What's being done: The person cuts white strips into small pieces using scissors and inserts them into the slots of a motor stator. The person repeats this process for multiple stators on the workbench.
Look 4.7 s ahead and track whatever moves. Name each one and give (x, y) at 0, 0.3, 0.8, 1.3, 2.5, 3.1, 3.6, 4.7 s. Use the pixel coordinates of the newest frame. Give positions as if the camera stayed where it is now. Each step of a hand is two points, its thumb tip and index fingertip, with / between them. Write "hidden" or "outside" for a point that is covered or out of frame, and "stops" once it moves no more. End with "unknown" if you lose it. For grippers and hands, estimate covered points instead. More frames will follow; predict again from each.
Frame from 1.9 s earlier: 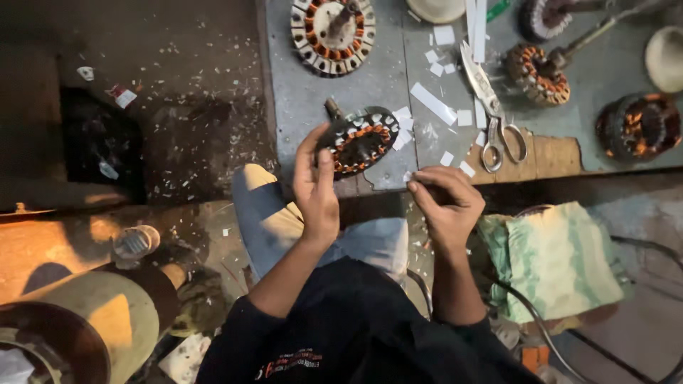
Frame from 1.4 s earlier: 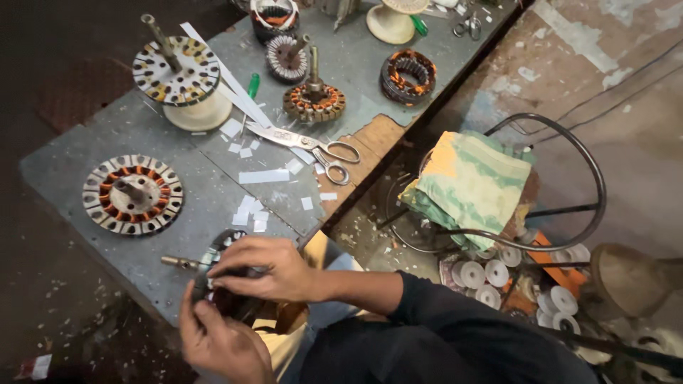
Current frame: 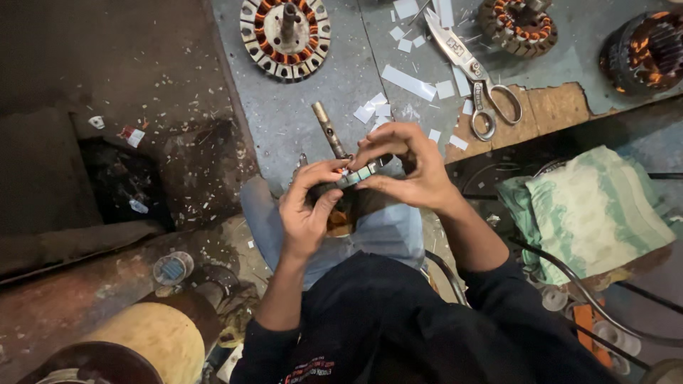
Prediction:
black stator with copper windings and shaft: (352, 176) (352, 165) (327, 129) (333, 127) (336, 131) (331, 129) (331, 129) (342, 144)
small white insulation piece: hidden hidden hidden hidden (398, 151) (377, 172) (370, 181) (355, 144)
left hand: (340, 189)/(334, 174) (341, 178)/(330, 150) (294, 113)/(308, 92) (326, 106)/(315, 92) (334, 107)/(324, 94) (367, 184)/(363, 172) (366, 185)/(363, 178) (345, 159)/(334, 140)
right hand: (363, 184)/(375, 133) (365, 177)/(382, 120) (391, 115)/(392, 102) (384, 125)/(385, 113) (401, 157)/(402, 146) (386, 180)/(386, 167) (384, 193)/(376, 176) (356, 151)/(362, 141)

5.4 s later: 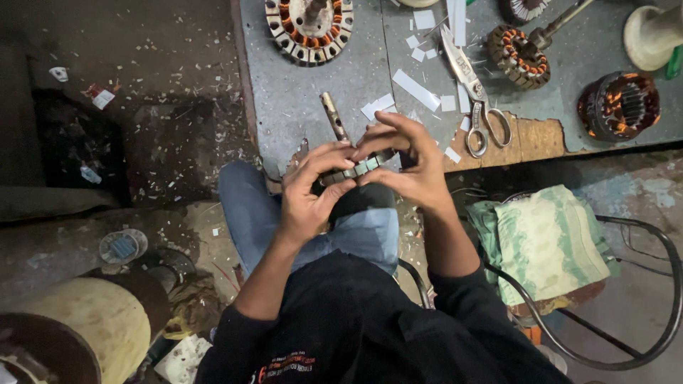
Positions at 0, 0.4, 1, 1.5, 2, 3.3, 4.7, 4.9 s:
black stator with copper windings and shaft: (357, 169) (351, 137) (339, 132) (323, 132) stops
small white insulation piece: hidden hidden (387, 131) (360, 172) (339, 184) (335, 186) (312, 130) (316, 128)
left hand: (355, 181)/(345, 162) (330, 146)/(331, 120) (333, 114)/(321, 102) (351, 183)/(337, 166) (326, 193)/(323, 185) (316, 191)/(315, 181) (298, 133)/(309, 118) (299, 133)/(311, 118)
right hand: (359, 180)/(382, 116) (406, 121)/(411, 101) (385, 138)/(393, 120) (376, 174)/(374, 167) (356, 184)/(355, 171) (343, 189)/(344, 175) (313, 142)/(319, 121) (322, 134)/(325, 124)

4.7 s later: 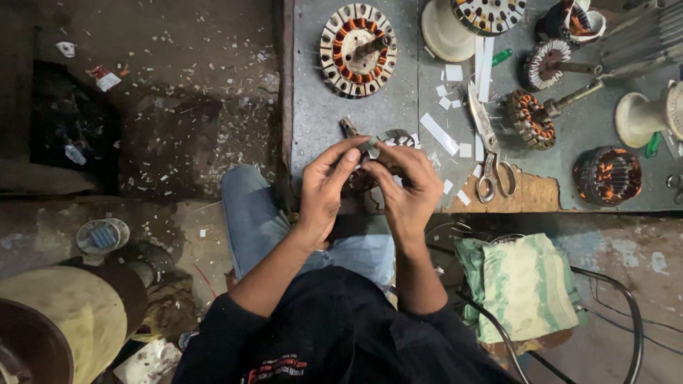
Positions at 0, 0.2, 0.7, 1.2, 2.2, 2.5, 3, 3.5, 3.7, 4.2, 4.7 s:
black stator with copper windings and shaft: (378, 158) (376, 160) (376, 159) (370, 163) (358, 159) (355, 160) (375, 167) (372, 165) (370, 169) (356, 156) (356, 156)
small white insulation piece: (431, 162) (431, 162) (431, 162) (431, 162) (460, 176) (476, 169) (448, 200) (435, 205) (427, 216) (370, 275) (356, 279)
left hand: (355, 154)/(366, 141) (356, 154)/(366, 142) (357, 155)/(362, 139) (359, 153)/(351, 140) (360, 152)/(351, 133) (356, 155)/(349, 138) (373, 166)/(367, 147) (369, 166)/(362, 147) (367, 168)/(361, 151) (365, 267)/(364, 253) (350, 269)/(347, 257)
right hand: (368, 165)/(381, 147) (380, 159)/(388, 151) (377, 157)/(387, 146) (424, 173)/(429, 162) (418, 180)/(429, 173) (426, 180)/(438, 170) (424, 194)/(431, 191) (414, 201)/(423, 197) (408, 206)/(416, 201) (375, 237)/(379, 228) (365, 240)/(367, 228)

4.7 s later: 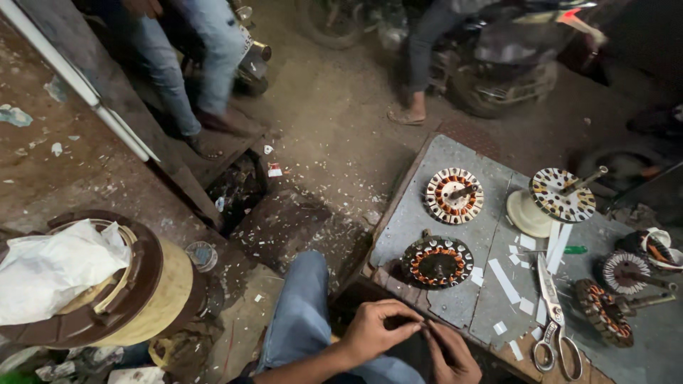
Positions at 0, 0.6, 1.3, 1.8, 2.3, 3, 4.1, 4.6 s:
black stator with copper windings and shaft: (438, 262) (438, 262) (438, 262) (446, 275) (441, 277) stops
small white insulation piece: (425, 323) (418, 323) (448, 332) (457, 315) (449, 271) (437, 251) hidden hidden
left hand: (417, 327)/(417, 318) (413, 325)/(411, 321) (429, 316)/(435, 310) (425, 262)/(430, 249) (428, 259)/(433, 251) (427, 258)/(435, 250) (429, 255)/(433, 245) (437, 260)/(434, 243)
right hand: (427, 336)/(434, 324) (420, 341)/(425, 326) (453, 342)/(463, 330) (460, 323)/(468, 316) (451, 279)/(460, 272) (441, 260)/(448, 254) (483, 276)/(489, 269) (489, 299)/(490, 283)

